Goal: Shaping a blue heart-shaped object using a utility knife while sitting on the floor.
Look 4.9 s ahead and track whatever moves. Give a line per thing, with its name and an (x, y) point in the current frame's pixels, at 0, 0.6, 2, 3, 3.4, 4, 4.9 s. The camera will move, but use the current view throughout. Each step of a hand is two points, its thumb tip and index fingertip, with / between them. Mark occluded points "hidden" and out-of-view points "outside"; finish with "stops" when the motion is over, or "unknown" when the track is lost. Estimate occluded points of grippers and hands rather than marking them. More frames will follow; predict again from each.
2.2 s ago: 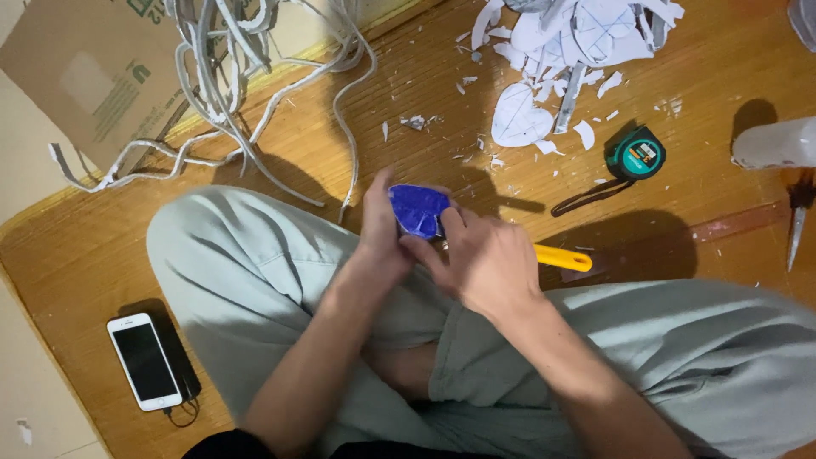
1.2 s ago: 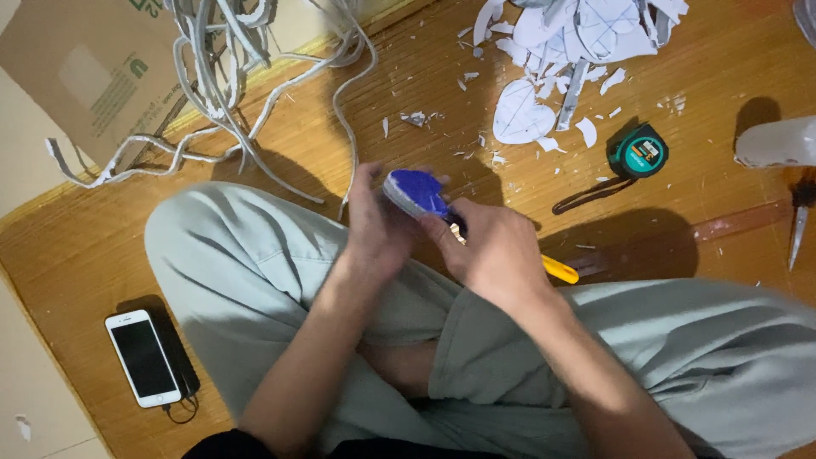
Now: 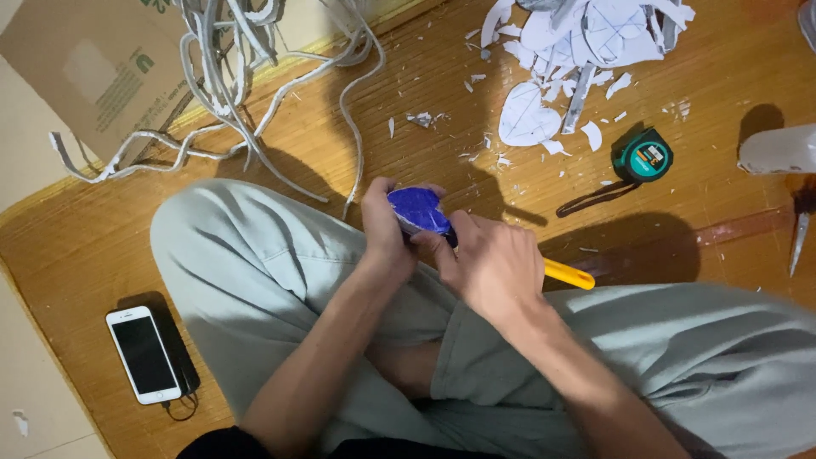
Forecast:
yellow utility knife: (549, 268) (551, 261) (566, 250) (577, 249) (568, 258) (569, 246) (556, 247)
left hand: (392, 175)/(428, 185) (394, 173)/(435, 183) (394, 144)/(441, 180) (385, 145)/(434, 171) (376, 155)/(429, 166) (404, 158)/(452, 164) (387, 159)/(423, 184)
right hand: (427, 235)/(463, 250) (417, 234)/(468, 250) (429, 232)/(470, 246) (427, 229)/(477, 238) (424, 233)/(466, 238) (422, 233)/(477, 235) (412, 248)/(467, 246)

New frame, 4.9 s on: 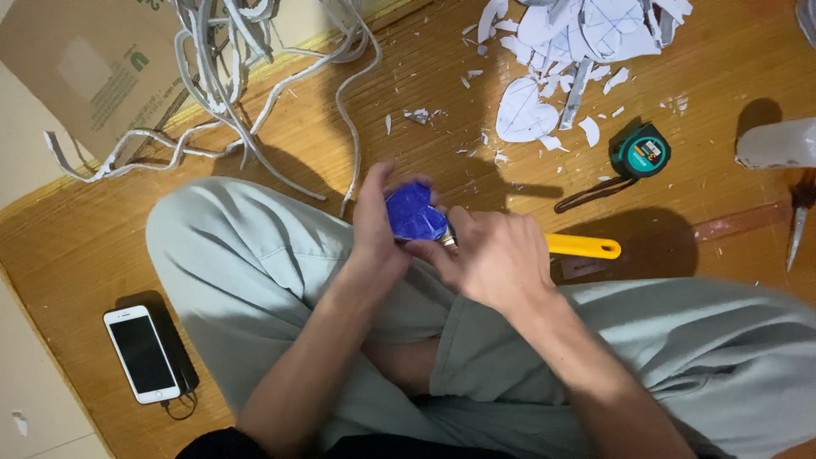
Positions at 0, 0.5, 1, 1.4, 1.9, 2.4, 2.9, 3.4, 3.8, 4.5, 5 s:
blue heart-shaped block: (414, 213) (421, 214) (413, 216) (409, 210) (423, 212) (418, 213) (417, 213) (421, 211) (393, 182) (392, 184) (399, 186)
yellow utility knife: (555, 244) (553, 257) (564, 241) (572, 237) (567, 241) (558, 226) (551, 238) (549, 253) (483, 226) (501, 311) (486, 316)
left hand: (385, 157)/(422, 181) (397, 161)/(429, 180) (398, 143)/(435, 187) (390, 142)/(430, 182) (400, 163)/(423, 182) (402, 161)/(451, 175) (404, 176)/(408, 191) (408, 174)/(413, 191) (395, 120)/(412, 136) (366, 128)/(415, 154) (371, 147)/(412, 152)
right hand: (411, 246)/(466, 243) (423, 242)/(468, 251) (418, 252)/(456, 243) (415, 236)/(477, 245) (419, 241)/(471, 231) (406, 243)/(461, 231) (413, 239)/(450, 231) (419, 235)/(455, 234) (453, 220)/(461, 248) (443, 224)/(442, 265) (443, 221)/(434, 260)

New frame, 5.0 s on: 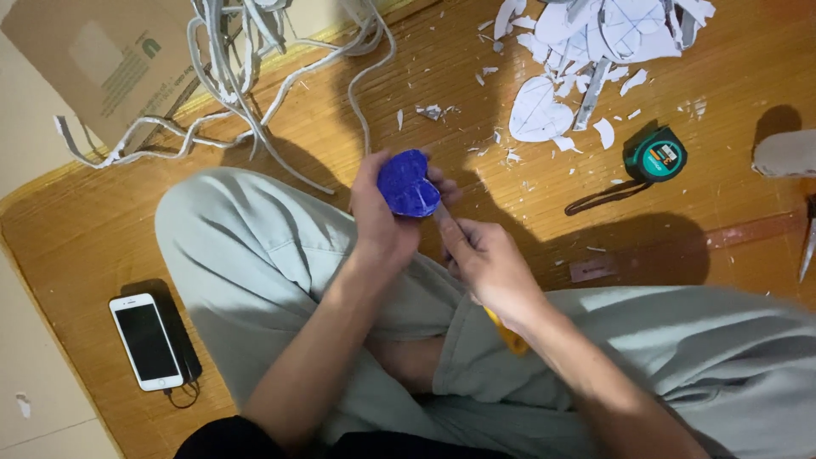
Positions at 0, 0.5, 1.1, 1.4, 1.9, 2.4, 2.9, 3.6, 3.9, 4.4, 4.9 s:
blue heart-shaped block: (408, 184) (413, 190) (412, 193) (416, 201) (424, 211) (413, 203) (406, 204) (408, 201) (418, 213) (413, 201) (405, 205)
yellow utility knife: (493, 316) (520, 313) (470, 236) (482, 237) (483, 246) (464, 245) (457, 243) (456, 240) (469, 245) (461, 238) (501, 328)
left hand: (382, 144)/(423, 151) (397, 151)/(427, 163) (397, 155)/(429, 164) (413, 159)/(446, 172) (424, 171)/(456, 187) (413, 161)/(429, 163) (406, 169)/(420, 165) (402, 165)/(418, 161) (415, 178)/(431, 179) (401, 151)/(424, 160) (391, 149)/(405, 163)
right hand: (452, 220)/(442, 259) (447, 224)/(459, 263) (450, 224)/(469, 266) (463, 234)/(474, 276) (459, 245)/(472, 279) (442, 237)/(451, 273) (433, 240)/(449, 269) (432, 239)/(451, 268) (453, 241)/(466, 277) (438, 232)/(449, 271) (433, 239)/(433, 282)

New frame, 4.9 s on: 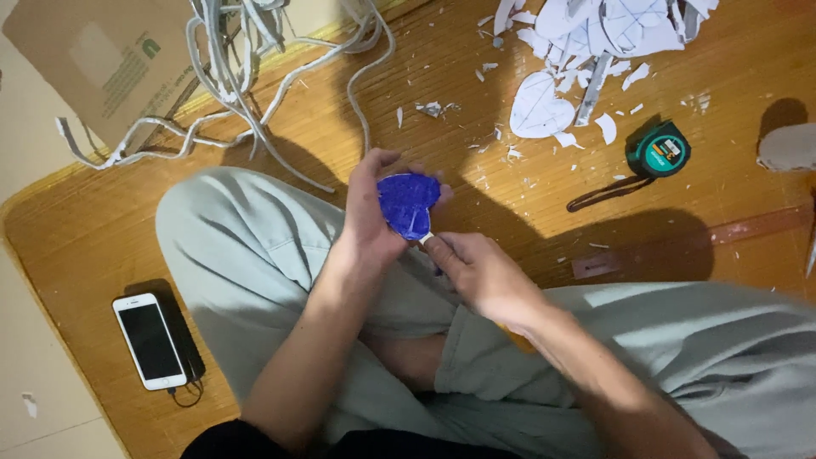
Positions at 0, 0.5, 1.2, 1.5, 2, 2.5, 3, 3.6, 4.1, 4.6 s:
blue heart-shaped block: (408, 204) (406, 202) (410, 201) (412, 201) (418, 195) (427, 210) stops
yellow utility knife: (505, 329) (495, 316) (457, 245) (458, 237) (570, 293) (559, 272) (556, 273) (547, 279) (564, 243) (549, 260)
left hand: (393, 147)/(408, 162) (396, 144)/(408, 161) (399, 152)/(410, 169) (393, 150)/(405, 174) (378, 140)/(417, 155) (407, 174)/(431, 190) (411, 172)/(424, 193) (404, 175)/(415, 193) (407, 135)/(439, 173) (418, 178)/(417, 190)
right hand: (436, 239)/(436, 282) (431, 236)/(431, 271) (435, 234)/(439, 274) (426, 233)/(431, 260) (437, 235)/(466, 252) (421, 235)/(475, 240) (426, 232)/(466, 235) (428, 228)/(469, 240) (398, 237)/(471, 228) (420, 245)/(469, 240)

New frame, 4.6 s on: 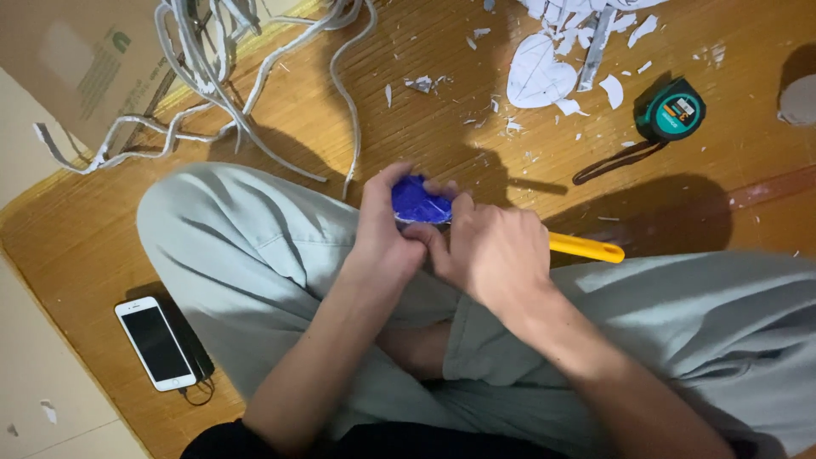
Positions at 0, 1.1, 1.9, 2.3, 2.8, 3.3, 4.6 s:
blue heart-shaped block: (420, 201) (418, 197) (398, 187) (402, 187) (388, 173) (391, 173) (411, 165)
yellow utility knife: (556, 242) (554, 248) (523, 294) (520, 305) (458, 216) (479, 220) (486, 205)
left hand: (411, 163)/(412, 176) (400, 147)/(415, 168) (389, 120)/(409, 155) (382, 122)/(416, 157) (368, 101)/(400, 134) (362, 108)/(400, 133) (390, 105)/(440, 122)
right hand: (417, 235)/(470, 226) (425, 228)/(462, 215) (441, 217)/(466, 254) (440, 219)/(458, 259) (451, 208)/(476, 264) (449, 210)/(463, 247) (459, 192)/(449, 209)

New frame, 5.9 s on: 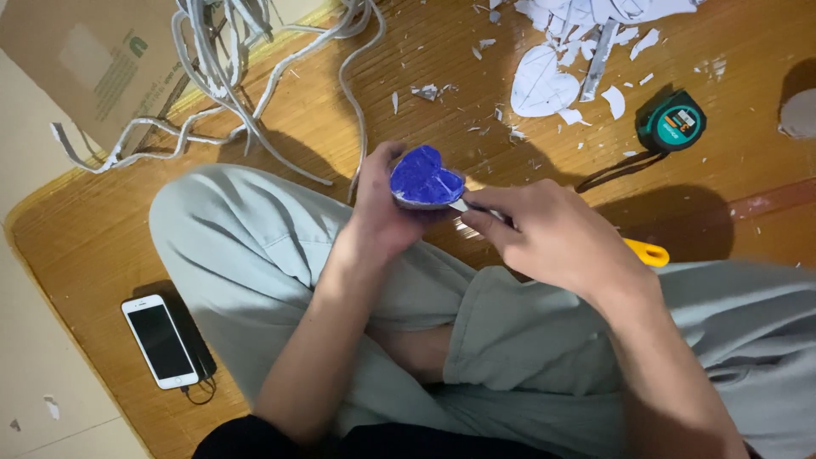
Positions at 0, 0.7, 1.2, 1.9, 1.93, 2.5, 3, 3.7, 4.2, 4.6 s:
blue heart-shaped block: (426, 179) (437, 145) (438, 150) (437, 150) (434, 158) (417, 180) (417, 186) stops
yellow utility knife: (504, 219) (515, 185) (517, 188) (518, 187) (516, 189) (602, 215) (606, 221) (475, 210) (474, 212) (458, 200)
left hand: (403, 136)/(426, 152) (400, 116)/(420, 145) (407, 126)/(425, 153) (404, 127)/(431, 153) (404, 130)/(426, 153) (378, 120)/(414, 148) (382, 122)/(414, 155) (381, 120)/(416, 158) (378, 132)/(401, 156) (390, 134)/(409, 159)
right hand: (479, 210)/(466, 216) (488, 176)/(472, 180) (493, 179)/(487, 217) (489, 176)/(493, 218) (485, 179)/(488, 210) (467, 192)/(463, 189) (469, 205)/(466, 196) (462, 207)/(459, 240) (456, 205)/(460, 237) (456, 201)/(454, 224)

